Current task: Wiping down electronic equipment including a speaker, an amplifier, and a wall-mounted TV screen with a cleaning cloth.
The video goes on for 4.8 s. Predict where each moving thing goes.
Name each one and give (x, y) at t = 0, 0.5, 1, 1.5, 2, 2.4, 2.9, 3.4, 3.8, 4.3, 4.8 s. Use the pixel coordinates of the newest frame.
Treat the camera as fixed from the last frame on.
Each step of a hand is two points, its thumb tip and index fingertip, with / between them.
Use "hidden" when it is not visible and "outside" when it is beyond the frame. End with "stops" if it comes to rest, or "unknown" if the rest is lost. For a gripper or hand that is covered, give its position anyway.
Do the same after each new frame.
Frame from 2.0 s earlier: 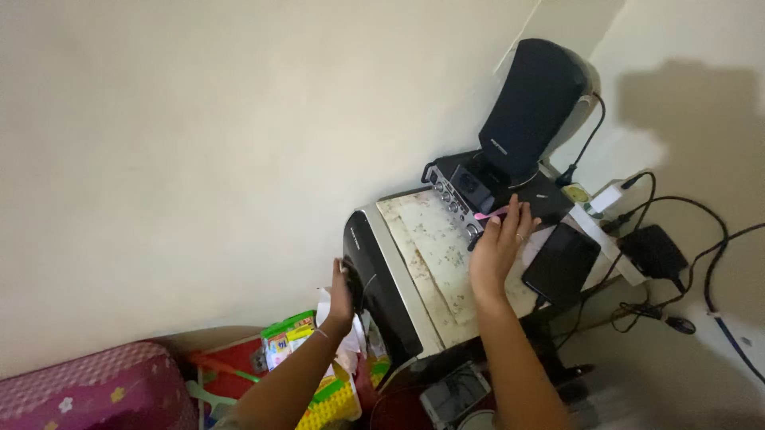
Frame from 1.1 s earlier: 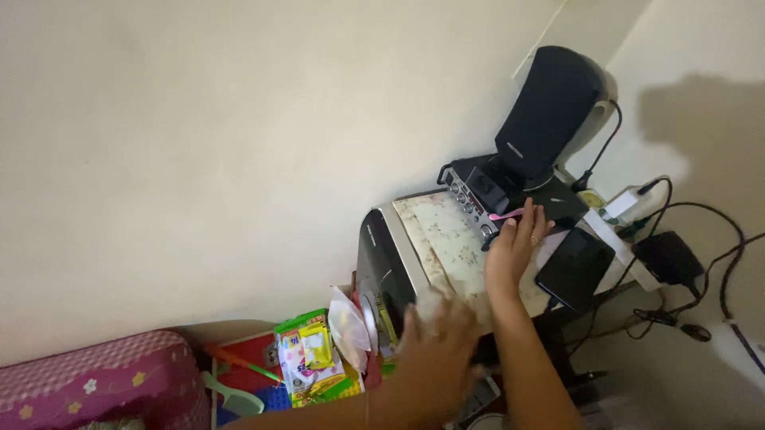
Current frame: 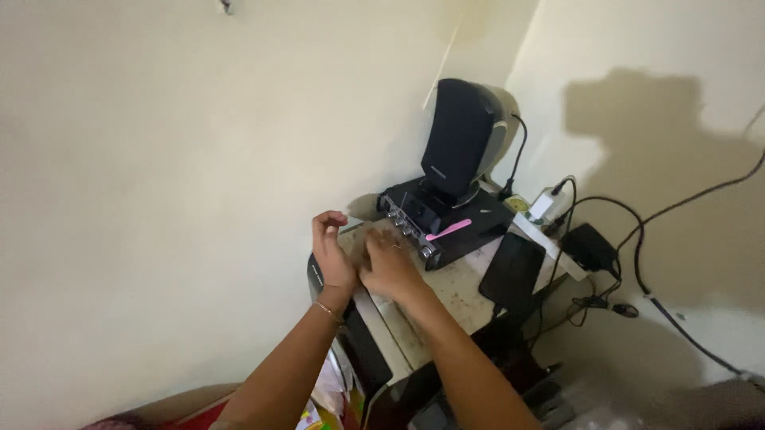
white cleaning cloth: (375, 236) (403, 337) (497, 213) (484, 242) (454, 250) (489, 219) (484, 225) (461, 248) (488, 217) (446, 245) (390, 202)
pink plastic stick: (449, 229) (449, 229) (449, 229) (449, 229) (427, 250) (425, 267) (421, 273) (410, 287) (399, 300) (365, 314) (365, 314)
small black box device: (422, 211) (422, 211) (422, 211) (422, 211) (422, 211) (422, 211) (422, 211) (422, 211) (422, 211) (384, 241) (384, 231)
left hand: (332, 226)/(338, 214) (363, 232)/(361, 218) (423, 279)/(445, 243) (429, 271)/(436, 233) (417, 270)/(424, 243) (417, 271)/(423, 253) (412, 270)/(420, 264) (410, 271)/(415, 265) (403, 260)/(401, 263) (393, 238)/(370, 216) (400, 245)/(374, 212)
right hand: (362, 266)/(371, 228) (411, 397)/(407, 346) (496, 231)/(501, 193) (493, 269)/(478, 229) (472, 280)/(453, 239) (501, 249)/(485, 206) (506, 249)/(478, 211) (489, 271)/(455, 234) (512, 241)/(479, 203) (466, 273)/(443, 229) (402, 218)/(388, 188)

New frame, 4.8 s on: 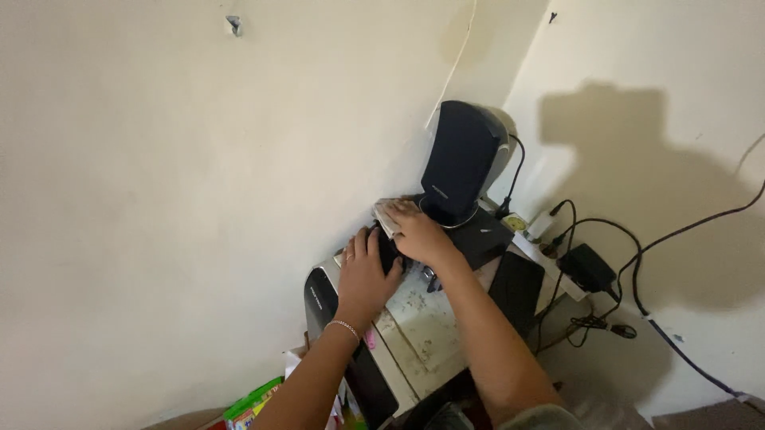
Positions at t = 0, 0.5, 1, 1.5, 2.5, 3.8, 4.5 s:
white cleaning cloth: (387, 217) (440, 256) (490, 244) (423, 258) (466, 220) (426, 222) (471, 230)
black speaker: (464, 158) (464, 158) (464, 158) (488, 138) (474, 115) (468, 127) (458, 146)
small black box device: (387, 248) (391, 253) (387, 267) stops
left hand: (399, 261)/(372, 227) (401, 260)/(374, 228) (450, 214)/(408, 177) (491, 188)/(446, 120) (479, 173)/(431, 98) (474, 186)/(424, 116) (473, 188)/(420, 134)
right hand: (400, 233)/(386, 203) (466, 281)/(431, 249) (499, 270)/(491, 235) (434, 290)/(427, 246) (457, 240)/(466, 210) (416, 234)/(421, 218) (465, 251)/(472, 224)

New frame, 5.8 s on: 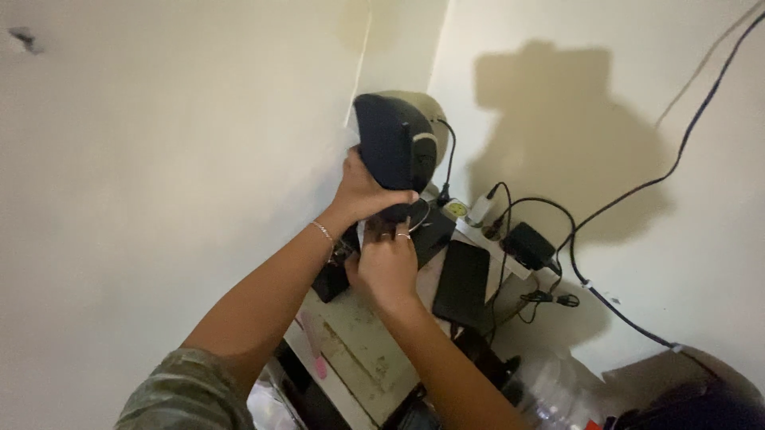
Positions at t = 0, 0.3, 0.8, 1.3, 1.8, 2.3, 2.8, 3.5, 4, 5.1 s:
white cleaning cloth: (362, 232) (368, 230) (364, 231) (438, 213) (429, 233) (420, 251) (435, 140) (455, 155) (417, 120) (383, 175)
black speaker: (394, 147) (392, 150) (397, 154) (404, 159) (404, 167) (406, 171) (403, 170) (407, 173) (410, 176) (414, 165)
left hand: (413, 194)/(358, 146) (412, 197)/(361, 148) (414, 203)/(360, 149) (416, 211)/(368, 149) (414, 217)/(367, 154) (420, 219)/(374, 154) (418, 223)/(376, 155) (418, 224)/(373, 157) (421, 230)/(373, 160) (410, 219)/(391, 175)
right hand: (354, 260)/(372, 224) (359, 258)/(358, 230) (371, 243)/(366, 228) (447, 232)/(434, 209) (409, 208)/(405, 185) (439, 271)/(439, 267) (439, 188)/(432, 135) (486, 195)/(470, 153) (436, 102)/(421, 119) (381, 215)/(370, 189)

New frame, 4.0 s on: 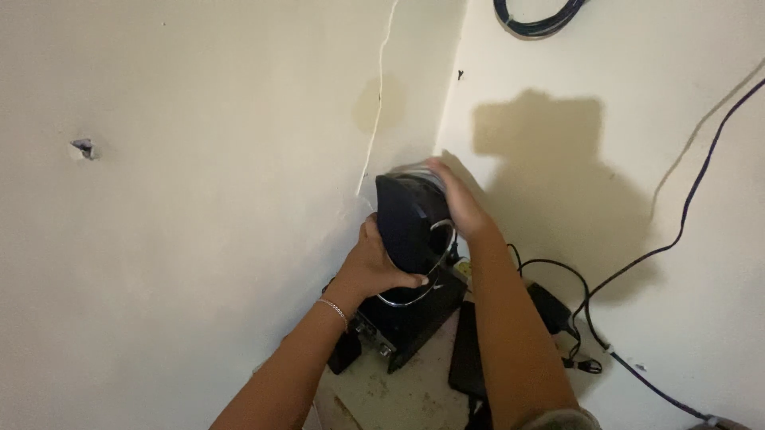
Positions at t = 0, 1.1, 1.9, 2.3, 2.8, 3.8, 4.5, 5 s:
white cleaning cloth: (418, 173) (386, 227) (407, 167) (444, 255) (484, 220) (411, 177) (475, 192) (378, 215)
left hand: (424, 282)/(376, 211) (413, 269)/(394, 226) (421, 286)/(372, 220) (425, 292)/(380, 223) (425, 293)/(376, 225) (424, 293)/(378, 225) (424, 296)/(375, 226) (419, 283)/(371, 219)
right hand: (436, 157)/(422, 171) (384, 266)/(373, 241) (432, 166)/(406, 161) (467, 222)/(440, 218) (466, 246)/(510, 202) (396, 208)/(402, 161) (459, 199)/(481, 177) (380, 259)/(377, 235)

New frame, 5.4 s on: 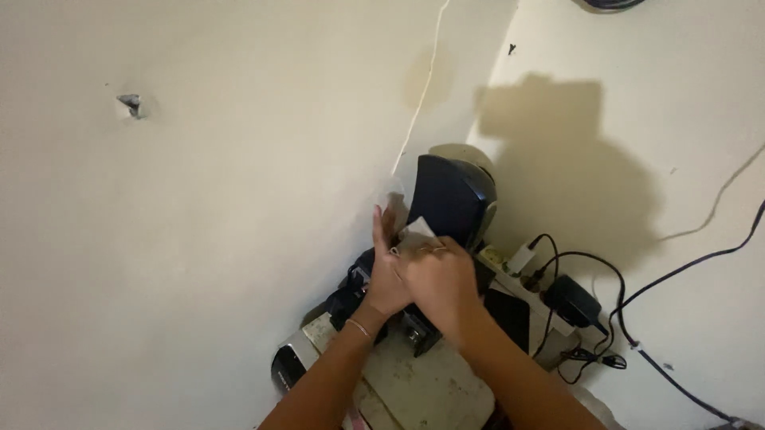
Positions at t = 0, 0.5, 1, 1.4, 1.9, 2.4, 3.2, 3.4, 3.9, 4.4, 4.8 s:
white cleaning cloth: (415, 234) (359, 167) (402, 220) (385, 243) (376, 244) (418, 290) (484, 249) (454, 266) (440, 304) (457, 266) (448, 291)
black speaker: (452, 205) (432, 217) (457, 230) (439, 219) (434, 209) (436, 207) (443, 212) stops
left hand: (441, 276)/(376, 209) (367, 186)/(339, 172) (400, 238)/(410, 225) (389, 256)/(384, 249) (377, 263)/(379, 222) (442, 316)/(451, 286) (406, 267)/(380, 222) (403, 280)/(387, 233) (394, 270)/(393, 241) (408, 269)/(393, 247) (407, 267)/(392, 244)
right hand: (398, 259)/(417, 262) (427, 197)/(463, 163) (470, 216)/(507, 183) (439, 193)/(474, 168) (429, 182)/(456, 157) (428, 180)/(454, 155) (494, 272)/(494, 236) (462, 288)/(459, 256) (477, 320)/(441, 306) (455, 295)/(460, 293) (458, 316)/(437, 286)

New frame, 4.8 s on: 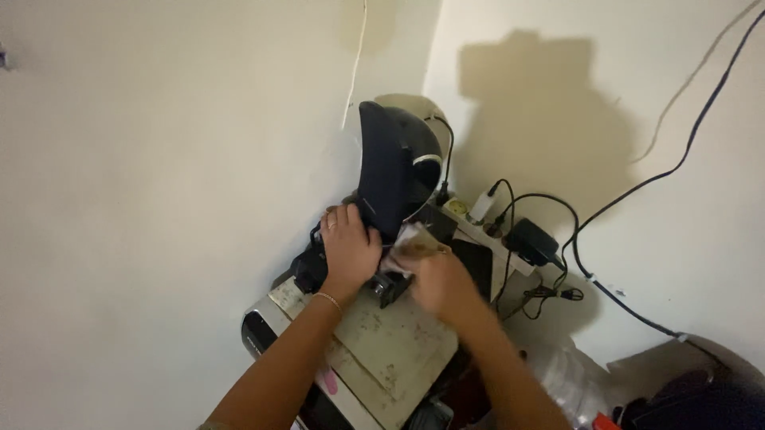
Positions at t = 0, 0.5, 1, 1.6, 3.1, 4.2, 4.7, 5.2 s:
white cleaning cloth: (412, 246) (445, 220) (402, 257) (436, 239) (433, 276) (402, 250) (435, 220) (421, 229)
small black box device: (310, 269) (310, 269) (310, 269) (310, 269) (292, 311) (320, 239) (321, 240) (334, 233)
left hand: (371, 227)/(354, 206) (395, 254)/(354, 199) (351, 221)/(335, 187) (379, 253)/(350, 212) (324, 323)/(302, 238) (362, 256)/(345, 210) (315, 205)/(314, 206) (334, 204)/(317, 233)
right hand: (423, 269)/(401, 243) (446, 249)/(450, 245) (416, 281)/(398, 251) (431, 262)/(439, 265) (461, 304)/(441, 278) (402, 271)/(389, 245) (445, 249)/(426, 215) (432, 257)/(412, 227)

